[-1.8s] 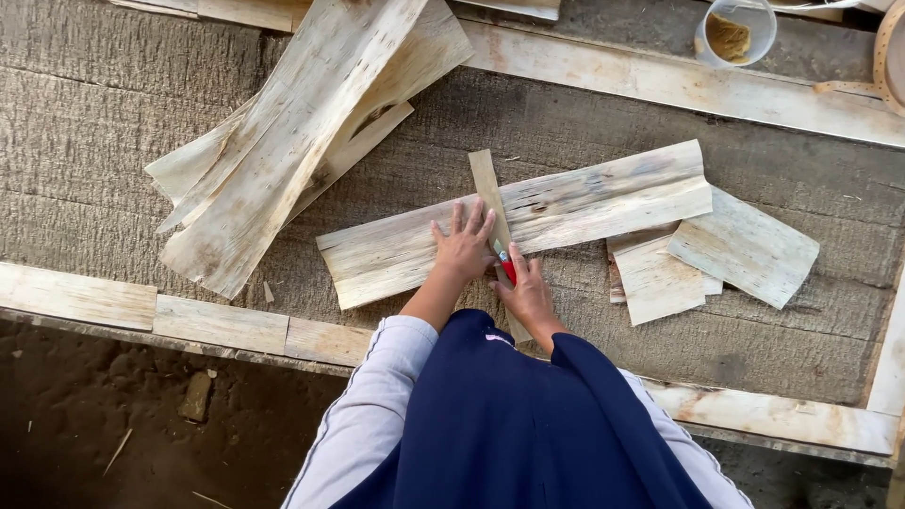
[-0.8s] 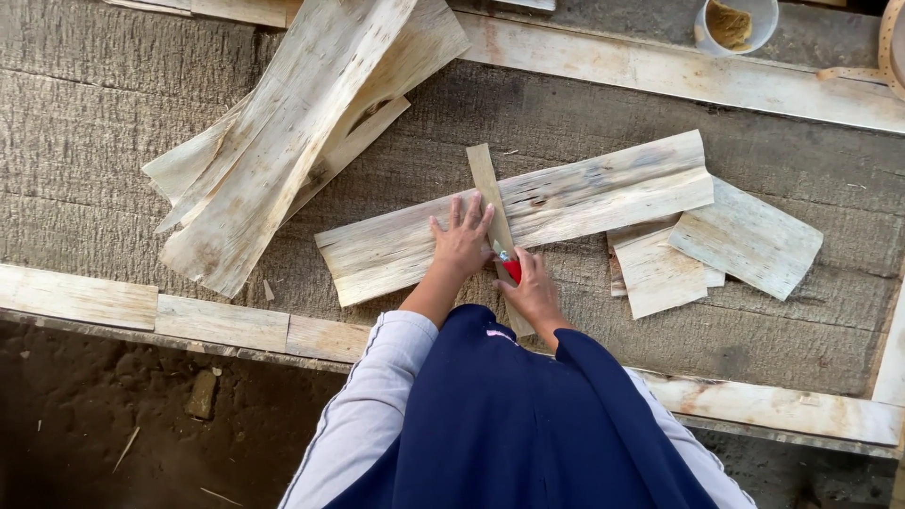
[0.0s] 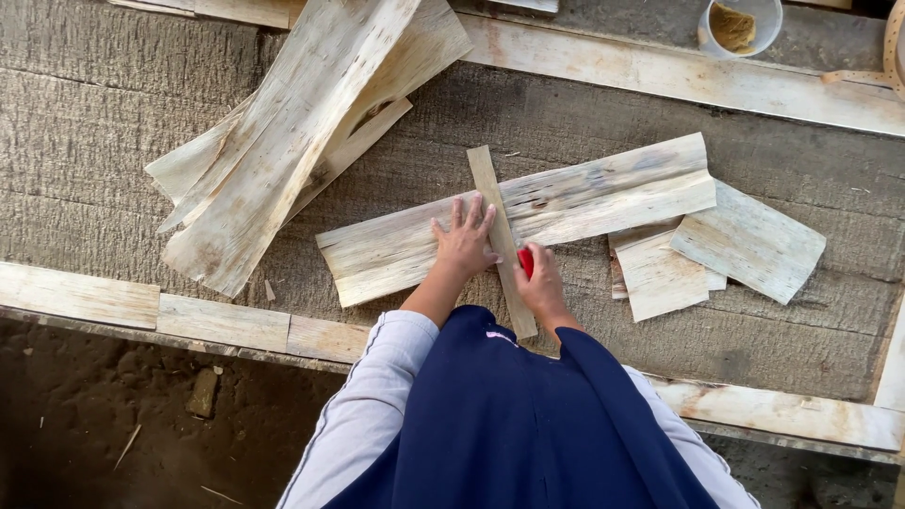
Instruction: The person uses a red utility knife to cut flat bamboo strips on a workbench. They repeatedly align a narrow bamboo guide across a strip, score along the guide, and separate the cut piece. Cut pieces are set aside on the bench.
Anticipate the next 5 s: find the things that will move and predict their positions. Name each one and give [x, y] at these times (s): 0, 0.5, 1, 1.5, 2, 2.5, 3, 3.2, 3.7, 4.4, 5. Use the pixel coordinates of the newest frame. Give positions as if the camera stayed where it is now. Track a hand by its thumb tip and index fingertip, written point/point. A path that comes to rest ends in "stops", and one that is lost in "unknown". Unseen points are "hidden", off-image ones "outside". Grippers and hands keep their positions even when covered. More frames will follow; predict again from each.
red utility knife: [525, 259] [519, 215] [505, 200] [506, 213] [517, 252] [530, 256] [507, 201] [507, 202] [508, 214] [521, 267] [505, 201]
right hand: [513, 268]/[525, 245] [504, 227]/[517, 210] [493, 215]/[508, 206] [497, 225]/[512, 216] [509, 263]/[522, 257] [517, 266]/[535, 264] [494, 214]/[510, 208] [495, 214]/[511, 208] [500, 227]/[516, 215] [516, 284]/[531, 272] [495, 212]/[511, 205]

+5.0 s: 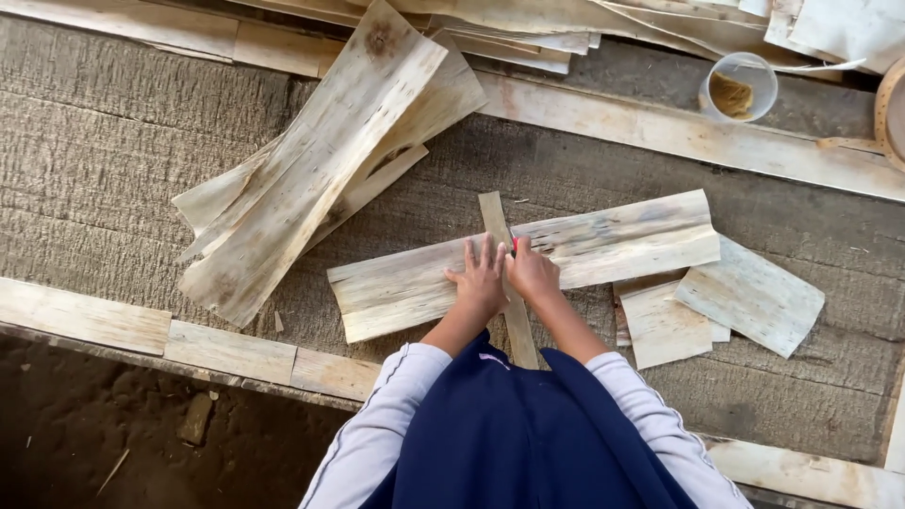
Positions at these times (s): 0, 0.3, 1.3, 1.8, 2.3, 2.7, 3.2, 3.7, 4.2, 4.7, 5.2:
red utility knife: [515, 245] [514, 246] [524, 289] [530, 308] [531, 276] [514, 244] [521, 269] [531, 312] [531, 318] [531, 318] [534, 328]
right hand: [504, 255]/[520, 249] [505, 256]/[522, 245] [521, 302]/[534, 291] [521, 326]/[537, 315] [519, 288]/[536, 283] [506, 255]/[521, 249] [514, 281]/[529, 274] [525, 328]/[535, 323] [523, 333]/[536, 330] [525, 330]/[536, 325] [525, 339]/[539, 334]

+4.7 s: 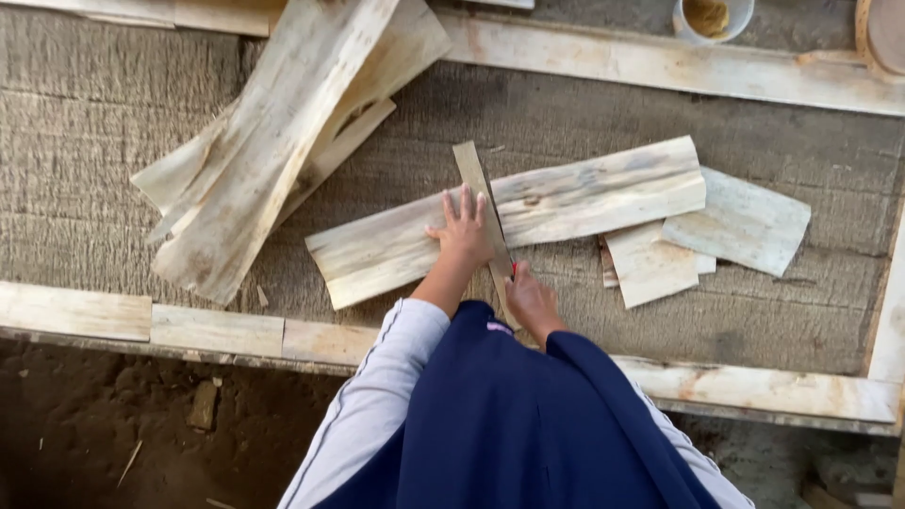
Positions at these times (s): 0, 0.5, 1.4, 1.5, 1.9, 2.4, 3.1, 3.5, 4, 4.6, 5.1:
red utility knife: [515, 267] [519, 278] [520, 274] [520, 272] [520, 277] [519, 274] [515, 272] [513, 270] [519, 275] [531, 251] [505, 214]
narrow bamboo guide stick: [491, 235] [491, 235] [493, 236] [493, 236] [494, 235] [493, 236] [493, 236] [491, 235] [493, 237] [496, 208] [504, 187]
left hand: [483, 257]/[481, 198] [485, 256]/[482, 198] [486, 257]/[483, 199] [485, 256]/[483, 198] [485, 256]/[483, 199] [487, 256]/[482, 198] [486, 258]/[482, 199] [483, 257]/[481, 199] [488, 258]/[483, 199] [455, 226]/[447, 185] [487, 231]/[493, 223]
right hand: [510, 279]/[520, 274] [511, 290]/[525, 283] [509, 282]/[528, 268] [508, 284]/[528, 269] [512, 286]/[530, 271] [506, 285]/[525, 277] [506, 283]/[523, 274] [507, 279]/[521, 274] [512, 285]/[522, 283] [513, 265]/[533, 257] [502, 229]/[505, 217]

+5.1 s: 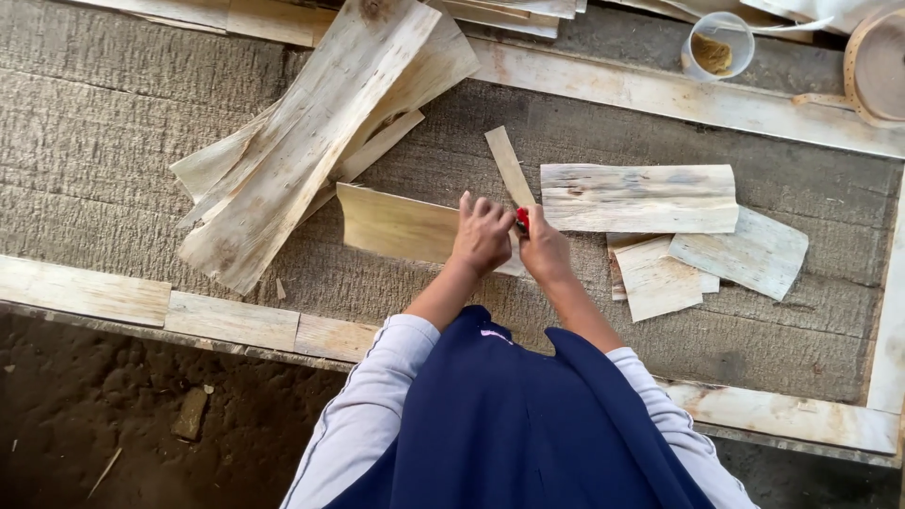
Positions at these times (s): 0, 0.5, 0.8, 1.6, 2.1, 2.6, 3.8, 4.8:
red utility knife: [522, 218] [540, 284] [555, 268] [536, 267] [518, 271] [519, 284] [541, 268] [501, 236]
narrow bamboo guide stick: [520, 195] [522, 197] [523, 199] [513, 192] [491, 203] [504, 208] [552, 176] [575, 236]
wide pale bamboo strip: [428, 230] [501, 165] [452, 250] [479, 228] [479, 232] [475, 240] [479, 244] [486, 265]
left hand: [504, 233]/[511, 225] [481, 220]/[466, 192] [433, 236]/[429, 235] [456, 268]/[458, 229] [468, 274]/[477, 254] [474, 267]/[474, 226] [471, 220]/[480, 211] [419, 250]/[430, 245]
right hand: [518, 232]/[522, 221] [526, 274]/[533, 261] [538, 282]/[556, 270] [509, 281]/[536, 252] [502, 284]/[521, 271] [506, 293]/[529, 260] [521, 270]/[553, 242] [499, 248]/[503, 233]

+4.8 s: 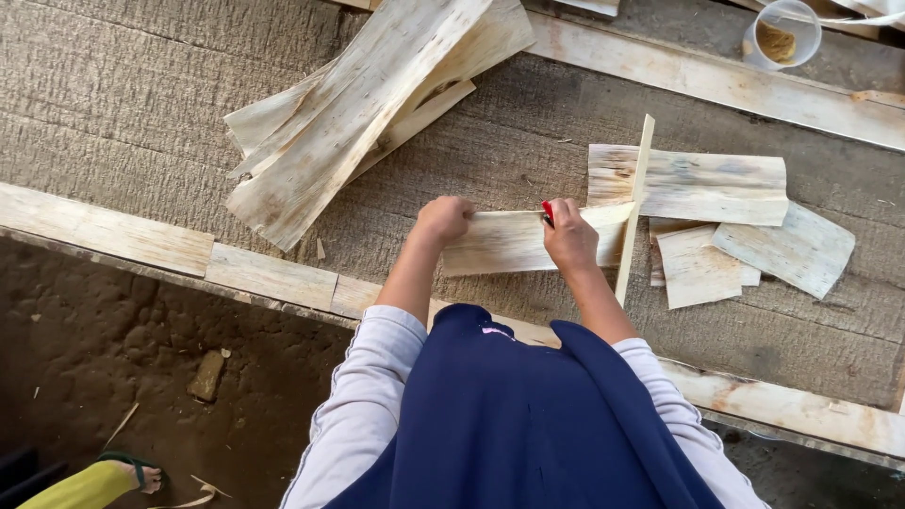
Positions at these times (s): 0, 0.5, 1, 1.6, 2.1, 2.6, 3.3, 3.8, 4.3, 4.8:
red utility knife: [547, 212] [505, 218] [497, 216] [505, 208] [511, 206] [507, 206] [571, 232] [626, 248] [521, 264] [519, 265]
narrow bamboo guide stick: [636, 209] [636, 209] [636, 209] [636, 209] [636, 209] [636, 209] [636, 209] [650, 180] [525, 214] [518, 218]
wide pale bamboo strip: [530, 240] [540, 241] [534, 237] [528, 231] [528, 231] [525, 228] [514, 217] stops
left hand: [464, 220]/[475, 217] [476, 224]/[481, 217] [473, 218]/[469, 222] [463, 213]/[466, 214] [465, 210]/[471, 210] [462, 211]/[469, 210] [500, 253]/[518, 216] [521, 259]/[526, 215] [497, 249]/[508, 207] [499, 233]/[510, 210]
right hand: [544, 224]/[550, 209] [506, 224]/[507, 219] [500, 219]/[497, 214] [511, 213]/[501, 207] [522, 213]/[512, 205] [516, 209]/[507, 202] [570, 233]/[568, 229] [616, 255]/[647, 227] [516, 269]/[535, 228] [507, 271]/[526, 228]

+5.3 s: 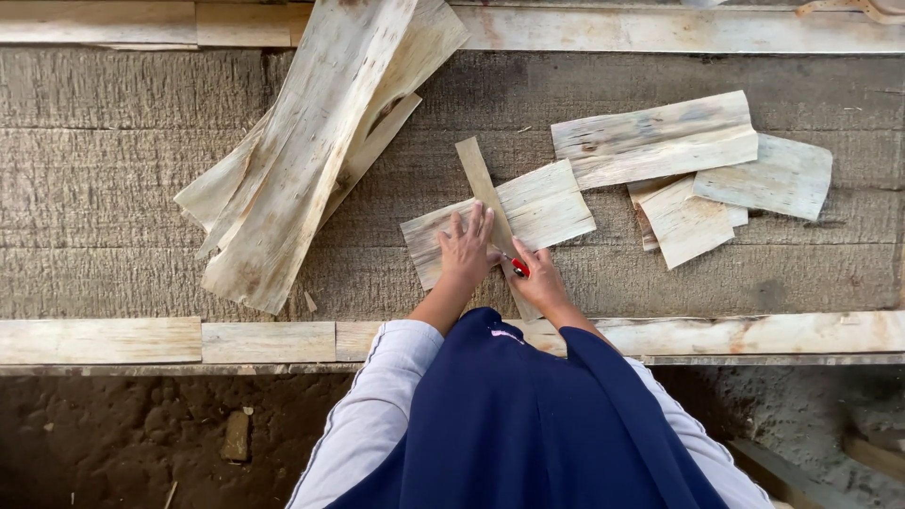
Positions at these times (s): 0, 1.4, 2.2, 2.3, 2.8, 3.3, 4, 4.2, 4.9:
red utility knife: [519, 266] [547, 243] [525, 256] [536, 249] [514, 250] [516, 250] [520, 215] [509, 210] [513, 224]
left hand: [502, 258]/[490, 213] [501, 259]/[491, 214] [502, 258]/[490, 213] [502, 259]/[489, 213] [492, 264]/[483, 233] [504, 260]/[491, 215] stops
right hand: [509, 280]/[513, 240] [533, 259]/[537, 248] [511, 266]/[513, 236] [520, 261]/[525, 240] [507, 264]/[500, 231] [509, 262]/[502, 232] [507, 221]/[521, 217] [499, 218]/[514, 212] [505, 230]/[517, 223]

